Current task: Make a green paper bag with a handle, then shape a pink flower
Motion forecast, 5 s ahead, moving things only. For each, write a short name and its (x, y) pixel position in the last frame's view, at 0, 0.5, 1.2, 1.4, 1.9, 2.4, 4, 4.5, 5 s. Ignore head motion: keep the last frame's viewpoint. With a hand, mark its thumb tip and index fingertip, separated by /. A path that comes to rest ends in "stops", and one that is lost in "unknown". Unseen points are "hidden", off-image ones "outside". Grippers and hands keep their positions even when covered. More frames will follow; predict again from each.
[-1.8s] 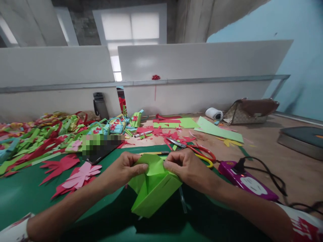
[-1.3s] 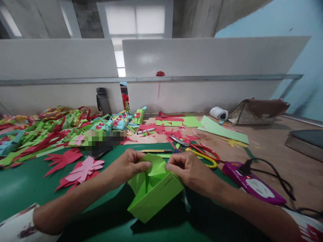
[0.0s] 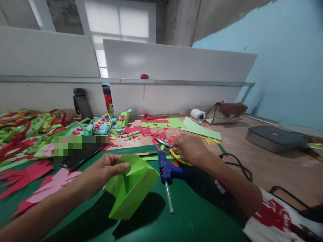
green folded paper bag: (132, 186) (131, 179) (124, 186) (123, 183) (125, 186) (125, 190) (126, 196) (127, 198) (121, 191)
blue hot glue gun: (169, 171) (165, 166) (166, 135) (158, 115) (163, 160) (164, 165) (168, 166) (168, 166) (169, 156)
left hand: (134, 166)/(134, 171) (131, 159)/(134, 166) (129, 162)/(128, 168) (127, 159)/(128, 165) (128, 160)/(128, 167) (129, 163)/(126, 172) (130, 164)/(131, 173) (132, 165)/(132, 174) (125, 160)/(123, 169)
right hand: (173, 149)/(177, 152) (178, 170)/(170, 164) (165, 142)/(173, 154) (157, 131)/(161, 136) (164, 175)/(168, 178) (164, 179)/(166, 171) (165, 179)/(165, 173) (165, 179)/(165, 177) (170, 164)/(162, 154)

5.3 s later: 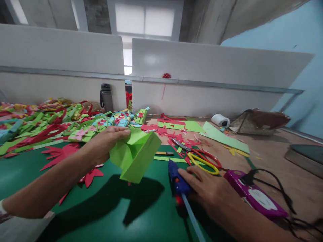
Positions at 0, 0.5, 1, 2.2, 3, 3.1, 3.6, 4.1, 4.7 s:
green folded paper bag: (136, 155) (142, 153) (142, 158) (159, 200) (164, 210) (165, 211) (167, 212) (165, 210) (171, 215)
blue hot glue gun: (179, 183) (182, 196) stops
long green paper strip: (169, 159) (169, 159) hidden (182, 142) (183, 147) (186, 150) (186, 154) (189, 152) (210, 155)
left hand: (135, 136)/(137, 137) (138, 138)/(138, 138) (142, 141)/(143, 140) (161, 169)/(163, 176) (165, 178)/(163, 189) (166, 180)/(163, 193) (170, 184)/(174, 200) (162, 181)/(162, 195) (167, 182)/(165, 197)
right hand: (191, 186)/(178, 171) (189, 171)/(182, 168) (187, 155)/(184, 159) (183, 154)/(180, 155) (182, 174)/(172, 159) (184, 174)/(176, 165) (179, 167)/(177, 167) (181, 177)/(173, 160) (172, 184)/(172, 176)

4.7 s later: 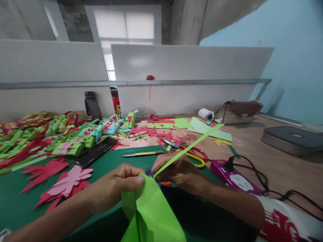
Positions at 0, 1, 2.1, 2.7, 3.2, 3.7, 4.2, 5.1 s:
green folded paper bag: (151, 212) (150, 202) (153, 204) (152, 204) (152, 205) (151, 204) (152, 204) (152, 206)
long green paper strip: (188, 149) (177, 139) (178, 136) (177, 136) (179, 137) (170, 140) (174, 139) (177, 135)
left hand: (147, 181)/(148, 195) (149, 173)/(150, 179) (152, 173)/(151, 179) (152, 174)/(152, 178) (152, 174)/(151, 179) (151, 173)/(149, 179) (152, 174)/(149, 181) (152, 179)/(154, 175)
right hand: (153, 182)/(154, 175) (159, 157)/(160, 163) (158, 156)/(160, 163) (158, 157)/(161, 164) (158, 157)/(161, 167) (153, 166)/(154, 166) (154, 169)/(153, 172) (154, 170)/(153, 172)

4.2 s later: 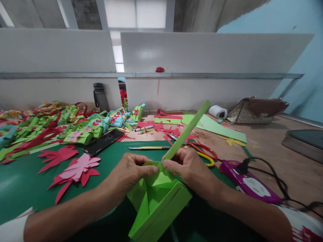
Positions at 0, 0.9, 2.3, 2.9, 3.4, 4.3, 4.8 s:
green folded paper bag: (158, 199) (158, 201) (158, 189) (161, 188) (160, 192) (161, 184) (160, 184)
long green paper strip: (185, 134) (189, 130) (171, 117) (168, 124) (157, 135) hidden hidden
left hand: (160, 169)/(156, 176) (160, 174)/(162, 170) (157, 164)/(158, 166) (161, 165)/(161, 167) (161, 164)/(160, 170) (155, 159)/(157, 163) (156, 163)/(160, 169)
right hand: (162, 164)/(161, 167) (161, 165)/(160, 167) (154, 155)/(151, 157) (157, 160)/(157, 162) (158, 164)/(165, 167) (162, 155)/(162, 164) (168, 162)/(166, 173)

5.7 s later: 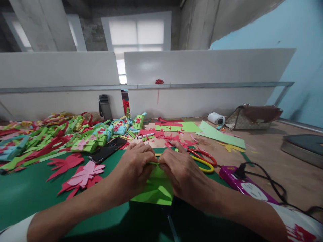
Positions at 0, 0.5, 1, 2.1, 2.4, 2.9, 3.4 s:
green folded paper bag: (154, 186) (154, 185) (153, 184) (156, 183) (156, 176) (148, 147) (144, 156)
long green paper strip: hidden hidden hidden hidden (108, 154) (127, 122) (121, 127)
left hand: (152, 160)/(158, 168) (151, 160)/(156, 167) (153, 161)/(156, 169) (153, 163)/(155, 171) (153, 159)/(158, 153) (116, 126)/(120, 131) (133, 141)/(133, 138)
right hand: (163, 165)/(162, 172) (166, 165)/(163, 172) (161, 166)/(162, 171) (165, 170)/(162, 175) (165, 160)/(165, 167) (166, 145)/(168, 153) (163, 153)/(165, 161)

